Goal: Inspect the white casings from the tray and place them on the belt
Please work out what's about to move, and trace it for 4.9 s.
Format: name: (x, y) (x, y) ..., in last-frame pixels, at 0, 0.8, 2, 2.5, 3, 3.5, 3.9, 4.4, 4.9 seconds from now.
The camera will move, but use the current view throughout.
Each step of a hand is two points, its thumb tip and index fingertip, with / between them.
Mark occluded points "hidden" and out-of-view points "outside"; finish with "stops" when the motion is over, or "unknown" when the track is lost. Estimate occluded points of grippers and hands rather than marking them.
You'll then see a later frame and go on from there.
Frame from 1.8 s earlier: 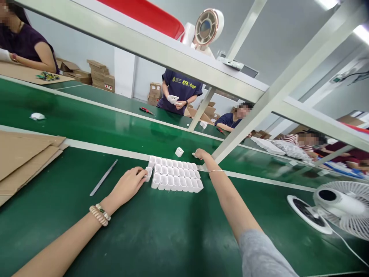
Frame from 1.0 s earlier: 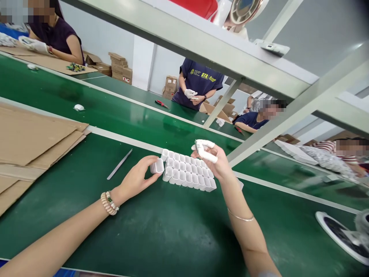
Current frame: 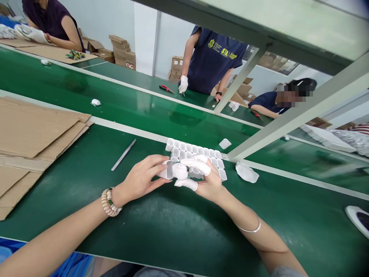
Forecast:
white plastic casing: (167, 170) (167, 172) (169, 172) (166, 169) (166, 169) (168, 170) (163, 166) (166, 172) (194, 126)
white padded electronic insert: (180, 171) (179, 173) (178, 171) (177, 168) (177, 168) (176, 170) (173, 164) (172, 170) (197, 124)
left hand: (167, 178)/(170, 167) (169, 181)/(173, 168) (168, 181)/(171, 170) (168, 179)/(169, 168) (168, 179)/(169, 169) (169, 180)/(169, 170) (167, 178)/(165, 168) (170, 180)/(170, 169) (167, 155)/(169, 136)
right hand: (178, 182)/(182, 162) (173, 188)/(182, 166) (177, 179)/(180, 161) (180, 179)/(180, 160) (183, 176)/(180, 161) (183, 176)/(181, 160) (179, 178)/(178, 164) (172, 181)/(172, 171) (197, 128)/(197, 128)

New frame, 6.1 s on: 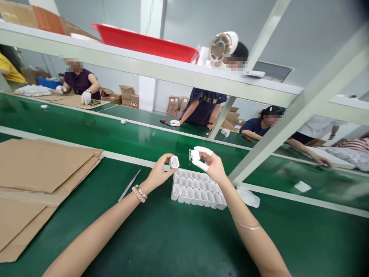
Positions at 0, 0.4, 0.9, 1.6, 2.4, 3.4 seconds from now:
white plastic casing: (174, 162) (194, 173) (193, 175) (195, 177) (193, 174) (187, 169)
white padded electronic insert: (194, 155) (237, 177) (232, 177) (229, 175) (213, 172) (200, 170)
left hand: (178, 169)/(176, 158) (186, 178)/(198, 164) (187, 180)/(197, 167) (192, 184)/(198, 169) (190, 180)/(195, 166) (183, 174)/(186, 161)
right hand: (193, 161)/(194, 149) (208, 185)/(212, 165) (208, 185)/(210, 165) (207, 189)/(213, 166) (195, 198)/(196, 170) (188, 191)/(184, 175)

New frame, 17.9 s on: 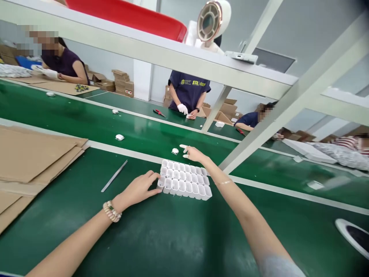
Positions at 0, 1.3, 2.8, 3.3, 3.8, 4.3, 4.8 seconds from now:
white plastic casing: (161, 183) (153, 190) (155, 193) (153, 192) (152, 191) (153, 196) (154, 194)
white padded electronic insert: (175, 151) (163, 186) (158, 188) stops
left hand: (161, 189)/(161, 181) (150, 188)/(156, 172) (149, 189)/(156, 173) (150, 191)/(157, 174) (156, 191)/(157, 168) (166, 196)/(160, 166) (165, 199)/(163, 170)
right hand: (185, 157)/(182, 152) (166, 201)/(169, 178) (162, 199)/(163, 184) (160, 204)/(157, 187) (160, 200)/(155, 188) (166, 200)/(160, 190) (165, 204)/(158, 188)

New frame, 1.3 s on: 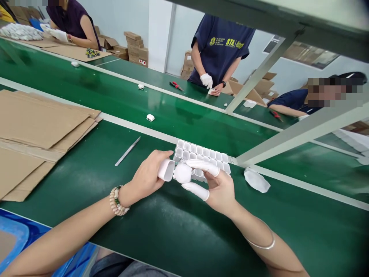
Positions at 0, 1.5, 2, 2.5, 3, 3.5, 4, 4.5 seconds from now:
white plastic casing: (167, 170) (168, 173) (166, 172) (166, 172) (166, 176) (167, 175) (166, 177) (168, 178)
white padded electronic insert: (182, 173) (175, 172) (173, 173) (174, 172) (174, 175) (174, 174) (174, 177) (174, 178)
left hand: (164, 170)/(173, 154) (163, 171)/(173, 155) (164, 173)/(174, 157) (171, 174)/(174, 150) (183, 182)/(178, 147) (182, 185)/(180, 152) (182, 190)/(181, 154) (180, 186)/(178, 147)
right hand: (184, 189)/(191, 165) (178, 185)/(183, 171) (176, 190)/(176, 174) (176, 186)/(172, 173) (182, 186)/(176, 175) (182, 190)/(174, 172) (183, 193)/(176, 175) (177, 184)/(171, 171)

